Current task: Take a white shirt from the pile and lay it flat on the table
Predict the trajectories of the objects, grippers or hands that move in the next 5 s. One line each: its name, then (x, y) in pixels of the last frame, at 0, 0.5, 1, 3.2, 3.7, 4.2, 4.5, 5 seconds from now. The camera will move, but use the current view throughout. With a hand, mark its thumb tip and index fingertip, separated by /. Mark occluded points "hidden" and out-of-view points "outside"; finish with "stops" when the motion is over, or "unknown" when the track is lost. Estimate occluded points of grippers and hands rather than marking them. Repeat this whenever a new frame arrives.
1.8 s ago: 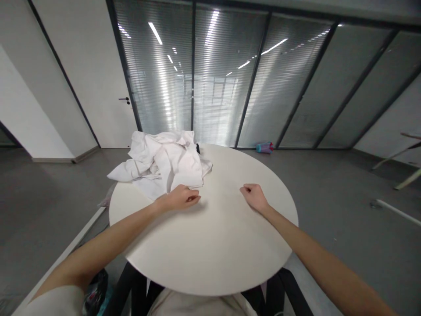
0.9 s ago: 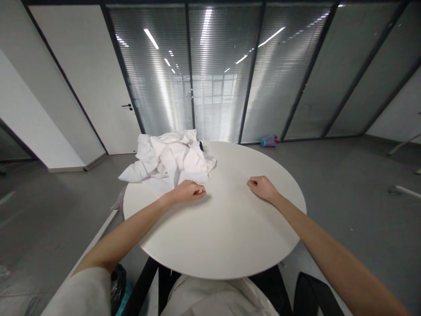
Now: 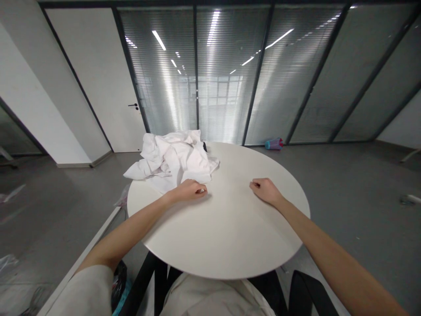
white long-sleeved shirt: (184, 162) (184, 162) (184, 162) (187, 151) (231, 132) (215, 198) (214, 196) (219, 203)
bundle of crumpled white clothes: (143, 168) (143, 168) (143, 168) (143, 168) (143, 168) (143, 168) (174, 156) (174, 156)
left hand: (205, 192)/(204, 196) (214, 209)/(224, 190) (215, 215)/(222, 195) (155, 165)/(152, 174) (172, 157)/(166, 146) (192, 163)/(191, 163) (196, 161)/(193, 149) (183, 169)/(183, 155)
right hand: (252, 185)/(259, 190) (239, 202)/(231, 185) (234, 219)/(226, 198) (196, 104)/(190, 110) (315, 75)/(301, 76) (275, 150)/(276, 151) (238, 160)/(235, 150) (234, 170)/(231, 166)

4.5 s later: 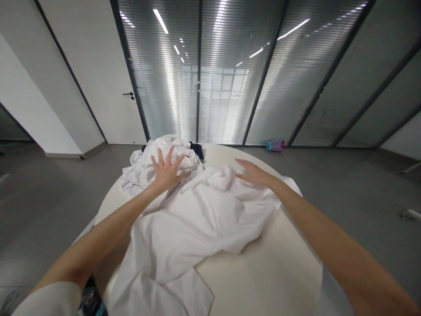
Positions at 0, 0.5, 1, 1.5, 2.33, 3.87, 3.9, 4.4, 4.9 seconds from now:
white long-sleeved shirt: (204, 218) (209, 227) (208, 226) (211, 228) (216, 220) hidden hidden hidden (207, 299)
left hand: (185, 172)/(184, 157) (171, 179)/(172, 162) (179, 149)/(166, 138) (176, 160)/(173, 146) (191, 198)/(190, 189) unknown
right hand: (236, 174)/(234, 161) (230, 185)/(228, 178) (231, 185)/(230, 176) (232, 185)/(230, 177) (264, 154)/(263, 150) unknown

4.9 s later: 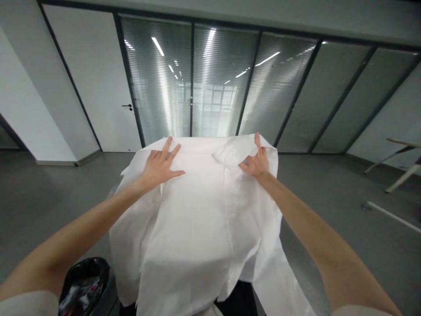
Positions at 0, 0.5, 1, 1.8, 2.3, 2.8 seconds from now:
white long-sleeved shirt: (201, 215) (201, 222) (204, 213) (217, 218) (218, 213) (219, 207)
left hand: (183, 171)/(179, 145) (187, 180)/(189, 168) (208, 170)/(206, 167) (229, 170)/(225, 162) stops
right hand: (234, 162)/(241, 146) (223, 165)/(226, 159) (214, 156)/(224, 157) (268, 239)/(273, 240) (307, 220)/(307, 224) (329, 121)/(344, 126)

